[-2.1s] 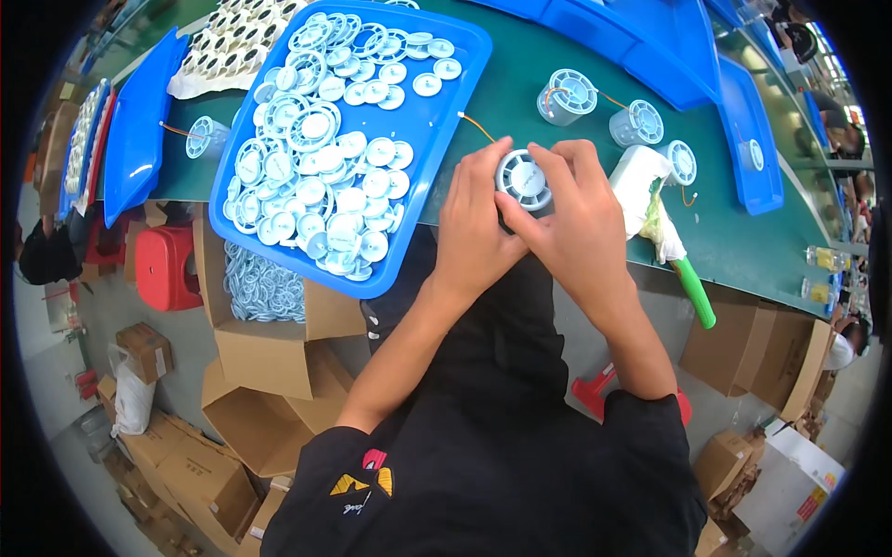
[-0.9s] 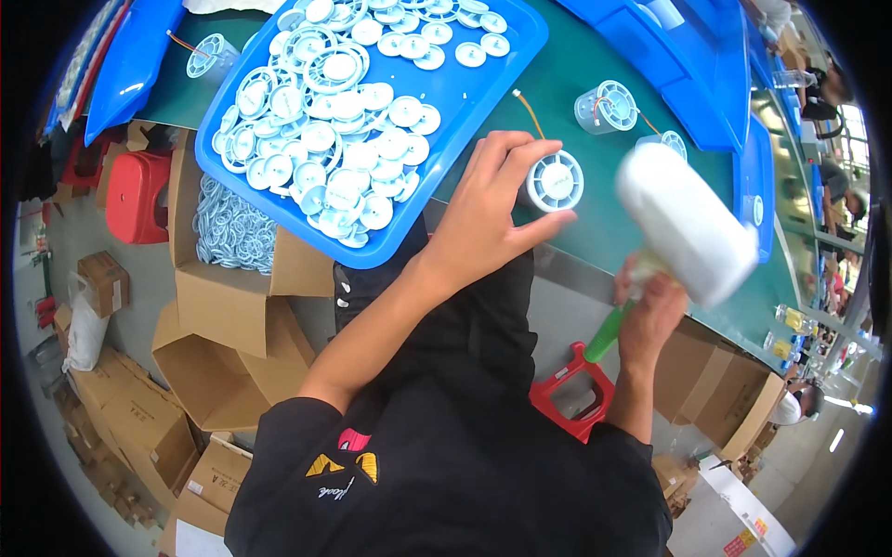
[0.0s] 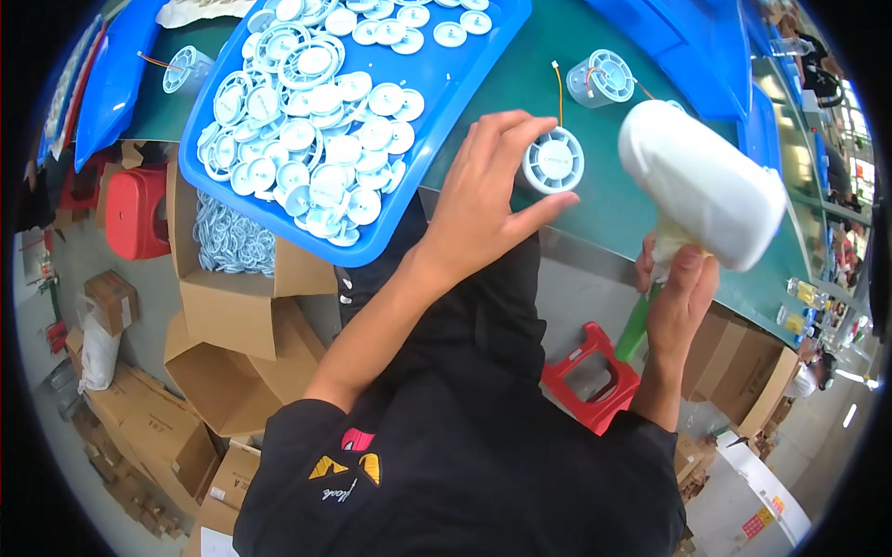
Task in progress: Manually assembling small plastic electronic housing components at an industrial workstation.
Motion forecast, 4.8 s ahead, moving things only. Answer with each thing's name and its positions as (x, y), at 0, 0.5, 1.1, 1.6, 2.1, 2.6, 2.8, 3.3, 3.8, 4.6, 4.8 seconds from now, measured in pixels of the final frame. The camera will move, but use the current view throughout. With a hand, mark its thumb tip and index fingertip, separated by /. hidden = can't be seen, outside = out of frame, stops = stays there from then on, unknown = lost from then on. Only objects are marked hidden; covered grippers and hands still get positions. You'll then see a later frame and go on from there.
white-wrapped mallet with green handle: (693, 203) (698, 195) (654, 184) (654, 177) (644, 174) (620, 148) (654, 171) (530, 197) (638, 205) (690, 201) (690, 201)
light blue cylindrical housing with wire: (552, 160) (554, 159) (550, 162) (547, 167) (548, 166) (551, 173) (569, 166) (592, 151) (687, 193) (705, 200) (705, 200)
light blue cylindrical housing with wire: (601, 78) (601, 78) (601, 78) (601, 78) (601, 78) (601, 78) (601, 78) (601, 78) (601, 78) (573, 121) (568, 136)
left hand: (564, 200)/(549, 121) (554, 193)/(542, 108) (552, 197)/(547, 111) (553, 203)/(546, 110) (553, 203)/(535, 104) (548, 205)/(528, 92) (562, 206)/(536, 91) (540, 177)/(494, 76) (564, 167)/(571, 103) (579, 163)/(566, 57) (566, 173)/(554, 64)
right hand: (672, 230)/(643, 233) (687, 218)/(657, 232) (674, 213)/(654, 234) (671, 204)/(651, 218) (642, 207)/(632, 206) (623, 187)/(626, 181) (608, 230)/(628, 182) (533, 254)/(564, 178) (630, 243)/(660, 199) (571, 122)/(581, 101) (571, 113)/(569, 103)

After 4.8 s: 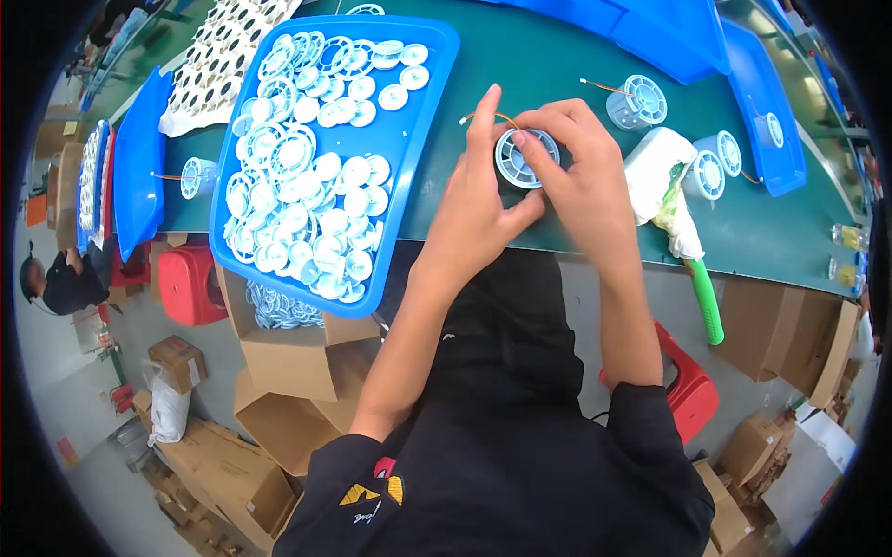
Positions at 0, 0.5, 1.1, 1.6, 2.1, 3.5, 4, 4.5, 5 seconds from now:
light blue cylindrical housing with wire: (527, 157) (512, 186) (501, 191) (499, 191) hidden (503, 193) (508, 188) (504, 189) (497, 193)
small light blue plastic disc: hidden (414, 54) (501, 93) (509, 183) hidden (521, 179) (513, 176) stops
light blue spoked plastic ring: hidden hidden hidden hidden (297, 150) (516, 103) (514, 102) (514, 174) (511, 182)
left hand: (542, 192)/(492, 90) (522, 217)/(508, 151) (525, 217)/(505, 148) (524, 216)/(500, 149) (545, 213)/(525, 154) (525, 214)/(502, 151) (521, 212)/(500, 145) (522, 215)/(479, 129) (520, 218)/(490, 136)
right hand: (521, 134)/(521, 123) (454, 56)/(457, 38) (496, 98)/(493, 87) (510, 165)/(507, 135) (300, 161)/(294, 135) (526, 129)/(530, 110) (512, 129)/(522, 78) (528, 209)/(514, 133) (524, 218)/(509, 155)

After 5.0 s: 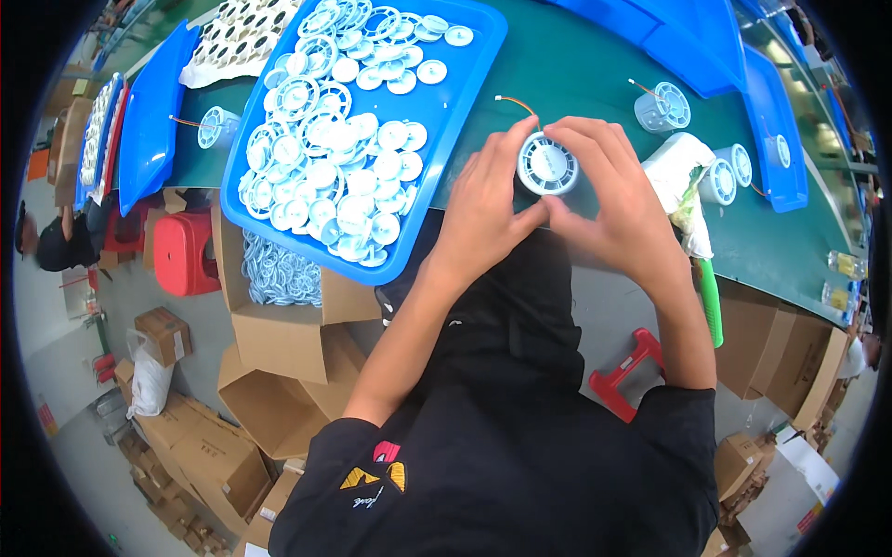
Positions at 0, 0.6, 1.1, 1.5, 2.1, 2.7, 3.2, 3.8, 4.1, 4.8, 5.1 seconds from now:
white-wrapped mallet with green handle: (682, 192) (682, 192) (678, 194) (718, 204) (669, 175) (656, 166) (663, 167) (635, 166) (630, 158) (648, 173) (527, 189)
light blue cylindrical housing with wire: (548, 164) (552, 165) (547, 166) (548, 163) (548, 161) (545, 161) (544, 163) (536, 159) (538, 164) (550, 153) (572, 154)
small light blue plastic disc: (549, 163) (553, 163) (552, 164) (552, 161) (551, 160) (547, 160) (546, 162) (539, 158) (541, 163) (554, 151) (576, 153)
light blue spoked plastic ring: (549, 163) (552, 163) (548, 165) (548, 162) (548, 160) (545, 161) (544, 162) (536, 159) (538, 164) (551, 152) (574, 155)
left hand: (549, 202)/(533, 118) (551, 203)/(536, 123) (565, 200)/(541, 132) (562, 201)/(534, 129) (562, 198)/(530, 116) (554, 193)/(520, 111) (555, 193)/(520, 108) (553, 192)/(514, 106) (549, 198)/(508, 105) (548, 183)/(505, 97) (423, 135)/(477, 89)
right hand: (558, 199)/(554, 135) (559, 198)/(561, 137) (678, 219)/(704, 199) (679, 242)/(671, 233) (669, 216)/(654, 215) (634, 217)/(635, 202) (644, 211)/(635, 205) (653, 215)/(636, 210) (631, 204)/(625, 200) (610, 234)/(622, 208) (539, 244)/(558, 208)

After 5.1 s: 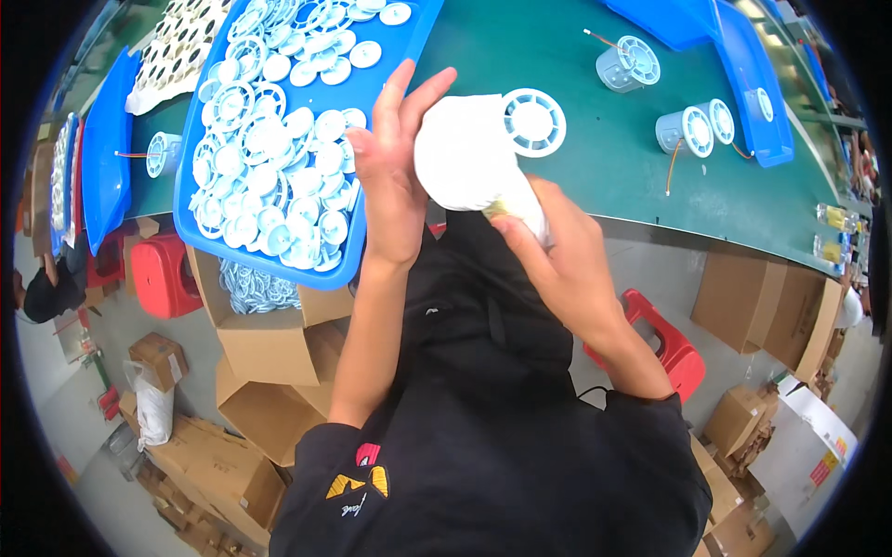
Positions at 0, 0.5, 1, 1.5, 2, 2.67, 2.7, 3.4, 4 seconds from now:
white-wrapped mallet with green handle: (481, 167) (637, 156) (660, 147) stops
light blue cylindrical housing with wire: (530, 123) (677, 108) (688, 98) stops
light blue cylindrical housing with wire: (629, 65) (629, 65) (620, 60) (512, 149) (493, 129) (504, 138) stops
small light blue plastic disc: (532, 121) (680, 107) (685, 102) (691, 97) stops
light blue spoked plastic ring: (532, 123) (680, 107) (692, 97) stops
small light blue plastic disc: (396, 14) (396, 14) (396, 14) (396, 14) (396, 14) (396, 14) (396, 14) (376, 22) (525, 133)
left hand: (348, 127)/(415, 65) (492, 147)/(472, 100) (497, 153)/(474, 99) (516, 181)/(491, 108) (515, 175)/(466, 80) (513, 170)/(484, 97) (514, 170)/(488, 99) (523, 178)/(493, 106) (514, 178)/(492, 114)
right hand: (502, 226)/(520, 184) (644, 203)/(666, 171) (615, 57)/(638, 32) (498, 118)/(516, 112) (493, 95)/(502, 88) (486, 42)/(500, 62) (480, 45)/(495, 63) (376, 38)/(376, 26) (530, 129)/(519, 114)

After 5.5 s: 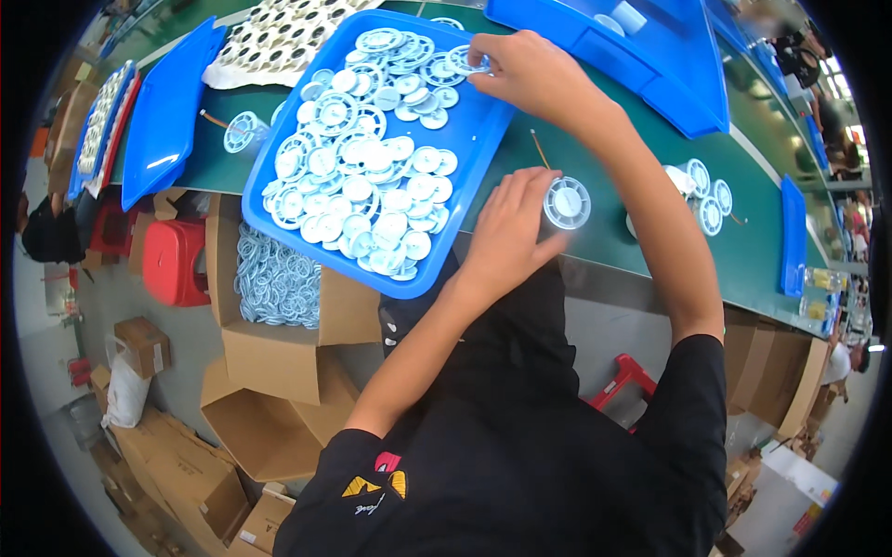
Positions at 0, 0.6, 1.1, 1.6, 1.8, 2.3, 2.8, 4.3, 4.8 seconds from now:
white-wrapped mallet with green handle: (675, 187) (675, 187) (675, 187) (675, 187) (675, 187) (675, 187) (675, 187) (671, 212) (676, 164)
light blue spoked plastic ring: (468, 60) (576, 131) (561, 201) stops
right hand: (481, 80)/(481, 63) (574, 151)/(585, 127) (556, 230)/(568, 178) (559, 234)/(573, 181) (557, 233)/(573, 181) (558, 231)/(576, 180) (558, 230)/(576, 179) (665, 244)/(675, 240) (665, 192)/(658, 203)

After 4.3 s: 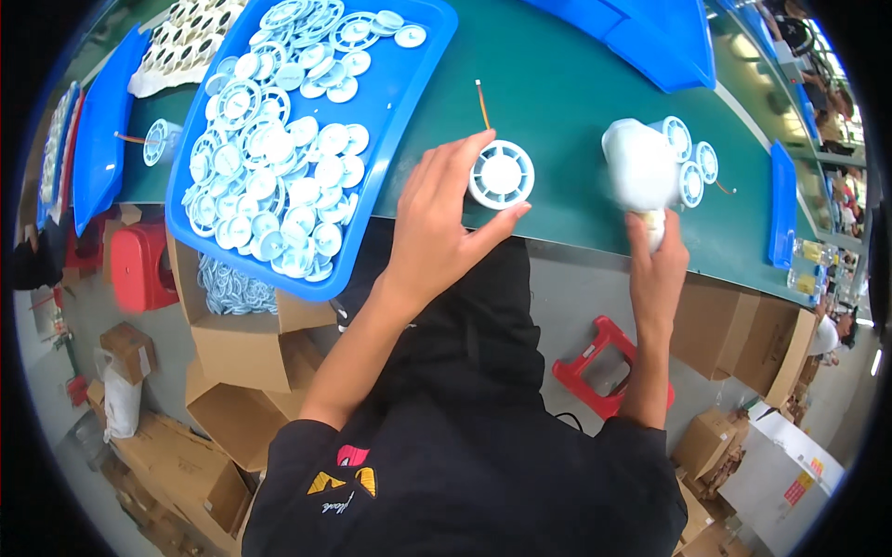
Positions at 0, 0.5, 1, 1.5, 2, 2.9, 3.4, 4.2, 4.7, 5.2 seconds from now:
white-wrapped mallet with green handle: (643, 178) (647, 121) (614, 119) (656, 164) (647, 153) (622, 151) (688, 164) (694, 158) (648, 133) (526, 128)
light blue cylindrical housing with wire: (673, 139) (673, 139) (569, 163) (566, 117) (566, 117) (566, 117) (566, 117) (566, 117) (566, 117) hidden
left hand: (518, 210)/(490, 139) (516, 208)/(493, 138) (518, 209)/(493, 136) (512, 211)/(489, 133) (499, 204)/(489, 134) (504, 198)/(481, 125) (510, 199)/(467, 113) (511, 200)/(462, 111) (505, 196)/(455, 107) (496, 198)/(433, 102)
right hand: (637, 215)/(650, 209) (634, 154)/(627, 167) (621, 155)/(646, 126) (630, 215)/(623, 197) (632, 197)/(614, 191) (617, 194)/(599, 178) (661, 211)/(630, 199) (661, 200)/(631, 190) (642, 176)/(611, 176) (535, 181)/(545, 149)

